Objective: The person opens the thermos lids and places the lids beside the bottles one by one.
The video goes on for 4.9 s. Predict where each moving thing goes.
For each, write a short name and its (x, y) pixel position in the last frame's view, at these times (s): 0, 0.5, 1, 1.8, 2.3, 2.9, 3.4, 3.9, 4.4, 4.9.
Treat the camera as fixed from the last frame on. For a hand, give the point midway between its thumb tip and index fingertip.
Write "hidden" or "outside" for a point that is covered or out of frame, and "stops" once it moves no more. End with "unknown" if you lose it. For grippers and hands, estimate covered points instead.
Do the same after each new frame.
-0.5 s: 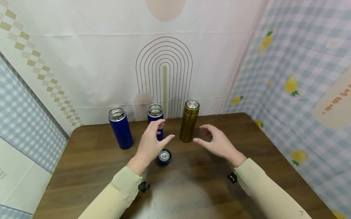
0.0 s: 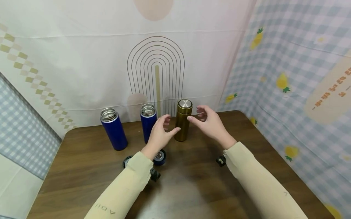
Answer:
gold thermos bottle: (182, 125) (183, 125) (183, 129) (179, 139) (171, 146) (155, 149) (149, 148) (150, 151) (152, 155) (147, 150)
gold thermos lid: (185, 106) (185, 106) (185, 112) (192, 127) (187, 132) (182, 139) (179, 142) (180, 145) (177, 149) (176, 144)
left hand: (176, 121) (180, 119) (181, 124) (185, 138) (180, 144) (169, 146) (165, 145) (165, 149) (163, 152) (161, 148)
right hand: (194, 112) (186, 105) (184, 113) (190, 128) (186, 135) (181, 138) (177, 139) (177, 145) (172, 149) (174, 142)

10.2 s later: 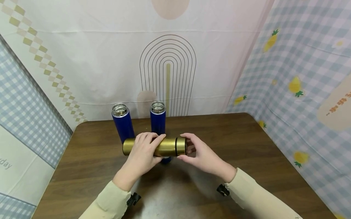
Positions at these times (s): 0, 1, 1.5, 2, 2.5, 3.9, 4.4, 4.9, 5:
gold thermos lid: (182, 146) (182, 146) (181, 146) (181, 146) (180, 146) (182, 148) (182, 149) (188, 147) (189, 146)
right hand: (181, 147) (183, 140) (181, 144) (180, 145) (182, 143) (180, 145) (180, 148) (187, 146) (188, 145)

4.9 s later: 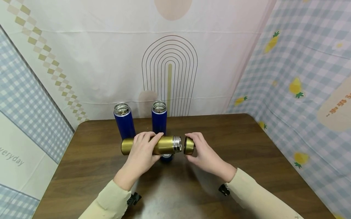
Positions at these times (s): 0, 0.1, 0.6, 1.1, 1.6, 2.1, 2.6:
gold thermos bottle: (150, 145) (152, 145) (164, 140) (177, 131) (183, 129) (184, 124) (185, 123)
gold thermos lid: (189, 146) (190, 146) (195, 149) (199, 153) (202, 153) (199, 152) (198, 153)
left hand: (164, 144) (164, 144) (175, 139) (185, 129) (187, 126) (186, 120) (187, 119)
right hand: (187, 145) (189, 145) (194, 148) (198, 152) (201, 153) (198, 152) (198, 154)

